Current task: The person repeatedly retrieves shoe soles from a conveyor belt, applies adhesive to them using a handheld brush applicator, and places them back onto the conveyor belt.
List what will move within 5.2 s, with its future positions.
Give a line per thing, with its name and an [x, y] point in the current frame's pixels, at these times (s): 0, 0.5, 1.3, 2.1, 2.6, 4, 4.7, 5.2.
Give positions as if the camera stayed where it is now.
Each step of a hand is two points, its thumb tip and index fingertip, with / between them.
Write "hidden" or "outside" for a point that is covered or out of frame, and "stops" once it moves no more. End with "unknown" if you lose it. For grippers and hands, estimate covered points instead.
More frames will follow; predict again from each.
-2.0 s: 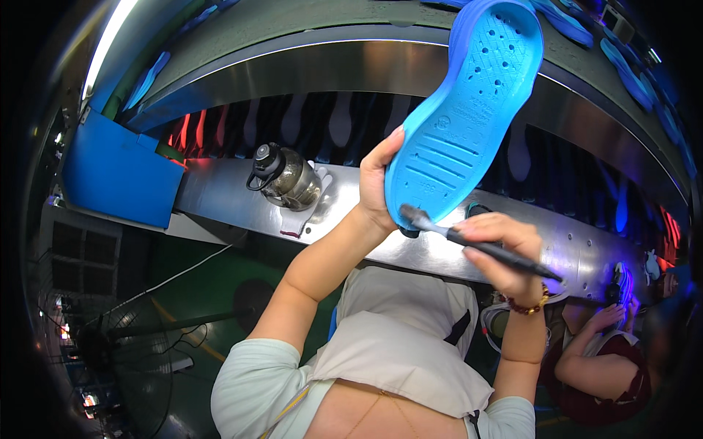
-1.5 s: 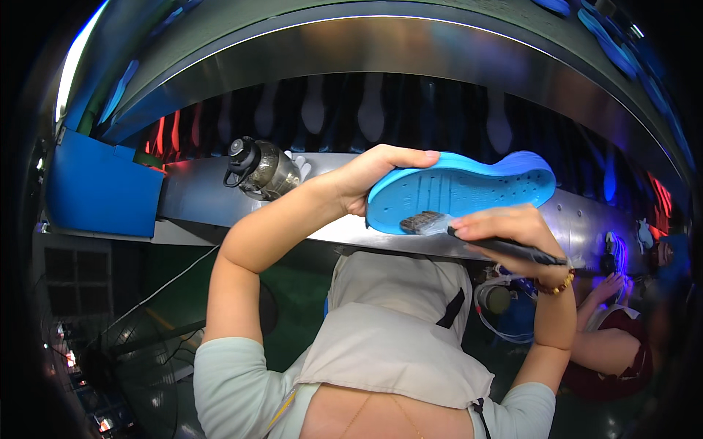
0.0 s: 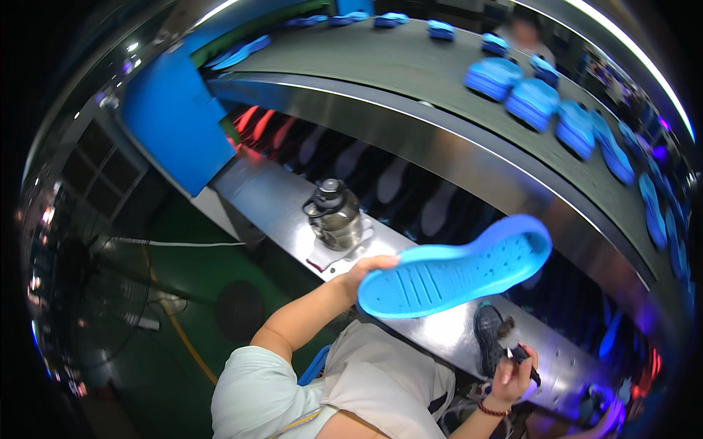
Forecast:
black-handled glue brush: [518, 353] [502, 340] [493, 346] [529, 354] [510, 303] [490, 344] [504, 358] [497, 359]
blue shoe sole: [456, 274] [266, 46] [266, 46] [266, 46] hidden hidden hidden hidden
blue shoe sole: [493, 78] [493, 78] [493, 78] [449, 241] [457, 316] [448, 272] [444, 232] [511, 297]
blue shoe sole: [533, 104] [533, 104] [578, 129] [610, 167] hidden hidden hidden hidden
blue shoe sole: [576, 128] [576, 128] [608, 157] [635, 194] hidden hidden hidden hidden
left hand: [382, 244]/[412, 251] [330, 37]/[348, 41] [569, 157]/[565, 134] [376, 267]/[447, 266] [443, 282]/[485, 309] [424, 253]/[482, 271] [409, 220]/[486, 237] [471, 298]/[490, 298]
right hand: [523, 361]/[517, 347] [513, 344]/[508, 334] [499, 346]/[495, 339] [532, 359]/[536, 346] [508, 302]/[509, 292] [478, 347]/[481, 335] [488, 364]/[494, 352] [481, 369]/[485, 355]

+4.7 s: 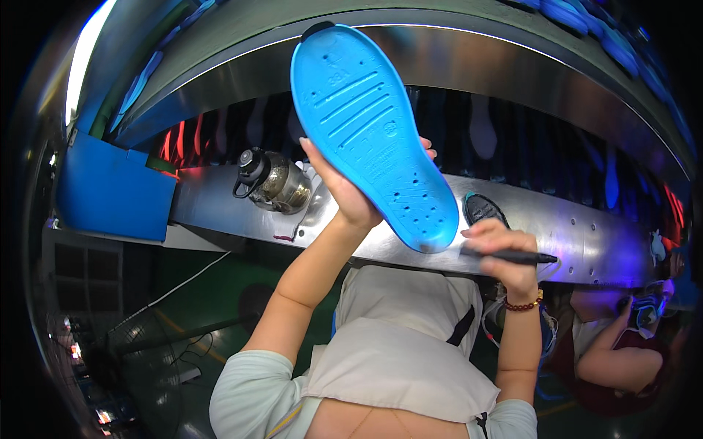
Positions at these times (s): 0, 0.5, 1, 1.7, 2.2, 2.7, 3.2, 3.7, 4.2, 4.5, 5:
black-handled glue brush: [494, 254] [482, 257] [503, 286] [497, 258] [458, 298] [471, 273] [469, 284] [480, 280] [472, 299] [495, 301] [481, 248]
blue shoe sole: [373, 137] [476, 178] [444, 231] [405, 188] [400, 197] [387, 165] [432, 127] [448, 120] [470, 227] [449, 247] [461, 219]
left hand: [297, 143]/[400, 117] [413, 194]/[448, 186] [426, 217]/[439, 229] [337, 156]/[398, 161] [357, 160]/[417, 161] [322, 139]/[407, 122] [369, 177]/[424, 158] [362, 140]/[419, 122] [448, 196]/[466, 209] [436, 219]/[448, 232] [419, 202]/[449, 217]
right hand: [478, 266]/[477, 250] [468, 277]/[463, 258] [489, 291]/[476, 280] [483, 266]/[483, 246] [442, 291]/[435, 281] [458, 275]/[452, 265] [461, 292]/[459, 271] [472, 285]/[471, 266] [469, 299]/[459, 293] [482, 300]/[470, 292] [477, 249]/[469, 239]

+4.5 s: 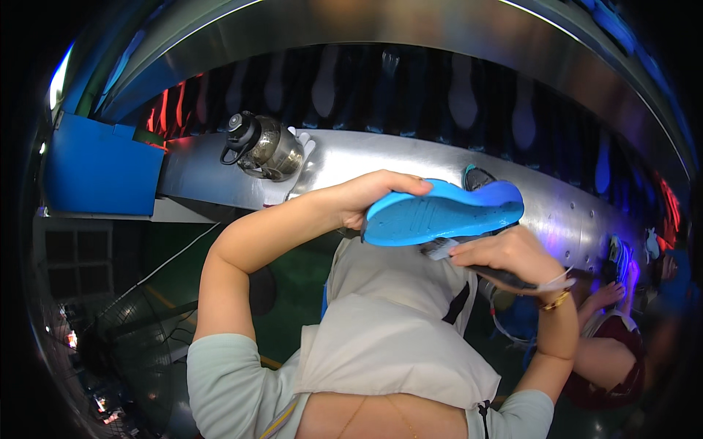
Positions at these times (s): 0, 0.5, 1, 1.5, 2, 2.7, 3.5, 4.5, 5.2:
black-handled glue brush: [489, 270] [475, 215] [481, 201] [541, 210] [509, 194] [513, 209] [503, 181] [481, 195] [490, 226]
blue shoe sole: [443, 213] [457, 185] [436, 185] [391, 150] [139, 30] stops
blue shoe sole: hidden hidden hidden outside outside outside [452, 186] [446, 190] [438, 175]
left hand: [431, 183]/[441, 198] [413, 166]/[443, 184] [406, 164]/[433, 173] [324, 172]/[368, 149] outside outside [404, 149]/[470, 166] [395, 149]/[460, 158] [390, 142]/[453, 152]
right hand: [476, 269]/[464, 259] [471, 216]/[463, 206] [475, 188]/[478, 177] [565, 216]/[551, 201] [539, 211]/[525, 210] [531, 228]/[525, 211] [507, 188]/[501, 172] [465, 198]/[460, 184] [476, 228]/[471, 206]

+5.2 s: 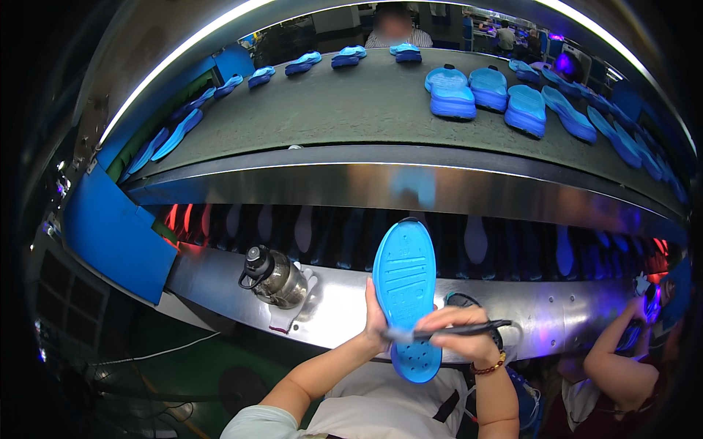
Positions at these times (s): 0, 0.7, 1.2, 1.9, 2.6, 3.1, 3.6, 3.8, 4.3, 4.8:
black-handled glue brush: [445, 331] [459, 312] [462, 344] [455, 326] [444, 318] [459, 317] [462, 345] [461, 327] [468, 375] [476, 361]
blue shoe sole: [408, 300] [404, 284] [393, 280] [387, 281] [360, 266] [360, 257] [364, 256] [392, 242] [456, 305] [436, 322]
left hand: [368, 277]/[419, 280] [352, 274]/[421, 268] [341, 274]/[408, 264] [333, 278]/[397, 262] [299, 275]/[373, 245] [300, 256]/[381, 229] [294, 250]/[385, 226] [343, 284]/[402, 252] [411, 295]/[437, 297] [400, 301]/[420, 309]
right hand: [434, 335]/[428, 319] [443, 315]/[443, 301] [446, 353]/[440, 340] [441, 333]/[440, 319] [429, 325]/[428, 311] [453, 324]/[447, 309] [455, 351]/[447, 337] [466, 330]/[458, 318] [453, 386]/[444, 376] [467, 370]/[459, 360]

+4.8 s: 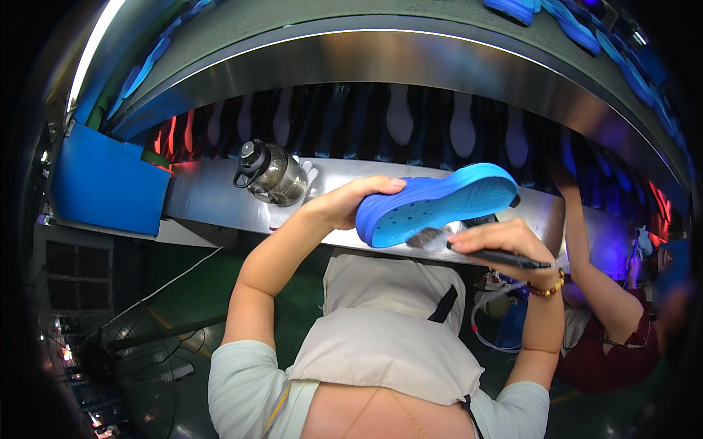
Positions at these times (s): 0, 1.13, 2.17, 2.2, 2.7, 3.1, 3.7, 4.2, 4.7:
black-handled glue brush: [481, 251] [472, 218] [465, 225] [461, 197] [476, 250] [470, 218] [467, 214] [465, 240] [503, 261]
blue shoe sole: [437, 205] [385, 174] [382, 183] [390, 185] [365, 158] [380, 131] [410, 108] [457, 153] [438, 215]
left hand: [399, 179]/[421, 192] [342, 142]/[396, 146] [322, 149]/[392, 133] [326, 149]/[397, 134] [283, 145]/[368, 111] [294, 104]/[372, 92] [348, 140]/[384, 119] [387, 138]/[429, 142] [427, 180]/[434, 204]
right hand: [471, 261]/[463, 248] [459, 227]/[458, 207] [443, 222]/[441, 207] [444, 200]/[443, 184] [458, 261]/[451, 247] [470, 226]/[464, 209] [460, 229]/[458, 205] [453, 260]/[446, 244] [485, 269]/[475, 258]

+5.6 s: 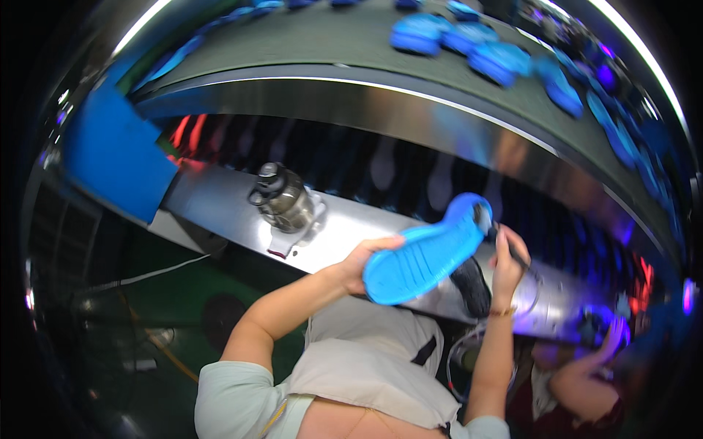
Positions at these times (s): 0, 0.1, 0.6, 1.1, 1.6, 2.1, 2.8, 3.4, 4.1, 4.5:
black-handled glue brush: [505, 238] [471, 264] [518, 260] [516, 223] [513, 212] [512, 209] [509, 209] [512, 213] [496, 279] [482, 262]
blue shoe sole: [431, 252] [433, 246] [312, 93] [227, 34] stops
blue shoe sole: [420, 34] [420, 34] [420, 34] [420, 34] [420, 34] [420, 34] [420, 34] [425, 40] [399, 248] [444, 257]
blue shoe sole: [469, 38] [469, 38] [469, 38] [469, 38] [469, 38] [469, 38] [513, 50] [536, 75] stops
blue shoe sole: [500, 63] [500, 63] [500, 63] [500, 63] [500, 63] [500, 63] [551, 85] [571, 106] stops
left hand: [400, 237]/[425, 251] [407, 232]/[428, 241] [228, 113]/[281, 92] [336, 66]/[340, 69] [329, 69]/[337, 66] [373, 53]/[364, 41] [549, 112]/[534, 88] [408, 48]/[388, 49] [390, 257]/[410, 249] [410, 224]/[460, 241]
right hand: [497, 237]/[497, 230] [464, 257]/[468, 249] [516, 258]/[515, 245] [509, 206]/[549, 187] [517, 191]/[542, 193] [529, 191]/[538, 191] [517, 186]/[524, 189] [516, 192]/[534, 186] [496, 274]/[494, 267] [480, 265]/[478, 254]

